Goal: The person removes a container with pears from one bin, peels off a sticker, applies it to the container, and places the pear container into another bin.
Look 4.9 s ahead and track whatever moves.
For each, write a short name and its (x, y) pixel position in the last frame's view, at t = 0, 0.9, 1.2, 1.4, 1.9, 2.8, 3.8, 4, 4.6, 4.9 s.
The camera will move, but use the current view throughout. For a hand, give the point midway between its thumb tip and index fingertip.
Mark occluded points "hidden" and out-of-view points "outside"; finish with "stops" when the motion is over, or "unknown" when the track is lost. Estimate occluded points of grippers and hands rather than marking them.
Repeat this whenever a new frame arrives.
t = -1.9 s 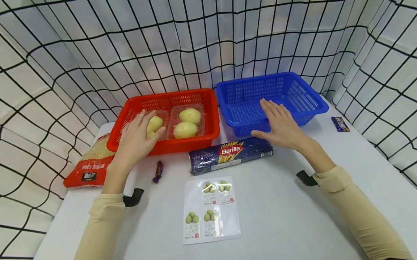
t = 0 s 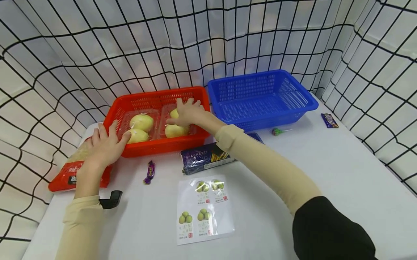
clear plastic container with two pears: (177, 123) (175, 123) (176, 122) (178, 122) (179, 122) (173, 109) (249, 157) (256, 172) (260, 179) (259, 179)
right hand: (166, 110) (156, 113) (158, 113) (159, 114) (159, 112) (153, 95) (231, 151) (239, 167) (243, 177) (243, 178)

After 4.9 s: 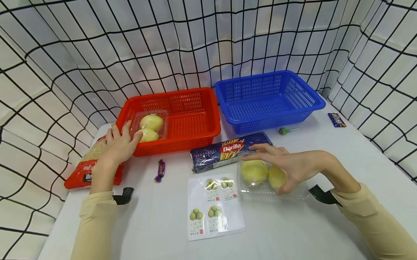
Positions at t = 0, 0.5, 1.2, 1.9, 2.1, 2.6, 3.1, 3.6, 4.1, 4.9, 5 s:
clear plastic container with two pears: (270, 175) (271, 173) (275, 171) (278, 167) stops
white sticker with green pears: (228, 188) (228, 188) (228, 188) (228, 188) (228, 188) (228, 188) (229, 190) (230, 190) (229, 189) (251, 153) (256, 154)
left hand: (128, 126) (128, 126) (130, 124) (198, 171) (204, 178) (206, 197) (206, 196) (206, 192) stops
right hand: (253, 175) (253, 174) (251, 172) (218, 179) (211, 181) (216, 187) (216, 183) (215, 180) (212, 177) (238, 151) (244, 151)

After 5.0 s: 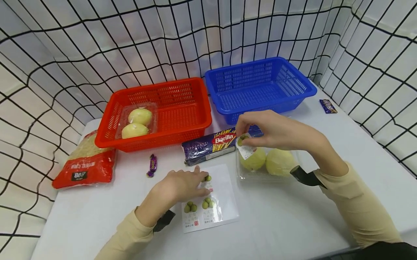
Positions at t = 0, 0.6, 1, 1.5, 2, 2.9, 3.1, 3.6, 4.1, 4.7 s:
white sticker with green pears: (246, 147) (269, 163) (270, 163) (268, 164) (268, 166) (268, 166) (268, 166) (268, 166) (265, 165) (267, 169)
left hand: (201, 184) (213, 171) (253, 180) (252, 182) (252, 182) (248, 185) (247, 184) (246, 182) (241, 178) (198, 140)
right hand: (234, 144) (259, 158) (259, 161) (257, 161) (257, 161) (258, 162) (261, 160) (259, 164) (254, 162) (257, 163)

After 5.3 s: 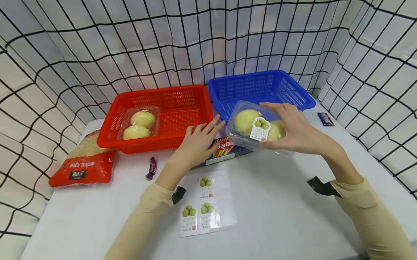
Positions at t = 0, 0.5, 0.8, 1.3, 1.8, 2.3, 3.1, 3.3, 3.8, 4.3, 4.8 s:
clear plastic container with two pears: (259, 128) (248, 98) (240, 93) (239, 95) (235, 104) stops
white sticker with green pears: (261, 129) (244, 90) (234, 83) (228, 86) (226, 95) (226, 97) (227, 96) (227, 97) (226, 97) (223, 100) (227, 97)
left hand: (215, 133) (216, 133) (214, 137) (214, 134) (213, 134) (213, 136) (121, 107) (107, 111) (109, 123) (111, 128) unknown
right hand: (254, 126) (238, 90) (230, 80) (226, 81) (222, 92) (221, 95) (222, 94) (221, 95) (221, 96) (218, 92) (171, 82)

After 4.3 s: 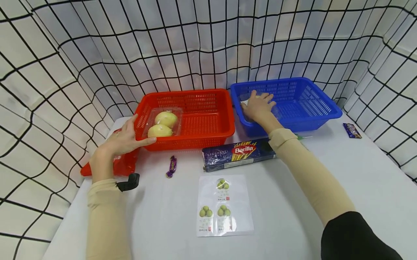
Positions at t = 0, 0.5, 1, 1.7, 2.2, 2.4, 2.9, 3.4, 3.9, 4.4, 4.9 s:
clear plastic container with two pears: (164, 124) (164, 124) (164, 124) (164, 122) (173, 122) (176, 122) (174, 119) (179, 106) (190, 112) (231, 142) (263, 170)
right hand: (240, 97) (196, 85) (151, 106) (145, 116) (154, 115) (157, 114) (155, 112) (162, 96) (174, 101) (216, 134) (250, 166)

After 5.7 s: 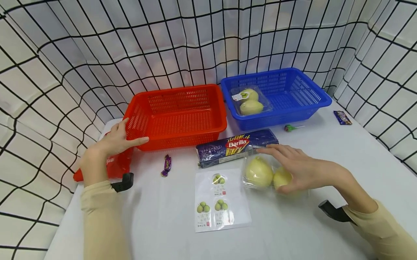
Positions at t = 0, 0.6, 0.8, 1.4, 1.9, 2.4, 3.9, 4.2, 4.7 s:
clear plastic container with two pears: (272, 174) (278, 166) stops
white sticker with green pears: (219, 185) (219, 185) (219, 185) (219, 185) (219, 184) (228, 171) (261, 167) stops
left hand: (131, 128) (199, 173) (199, 175) (199, 188) (205, 185) (205, 184) (248, 179) (249, 181) (249, 183)
right hand: (258, 169) (223, 179) (214, 178) (210, 182) (209, 174) (219, 164) (251, 156) (252, 153) (255, 147)

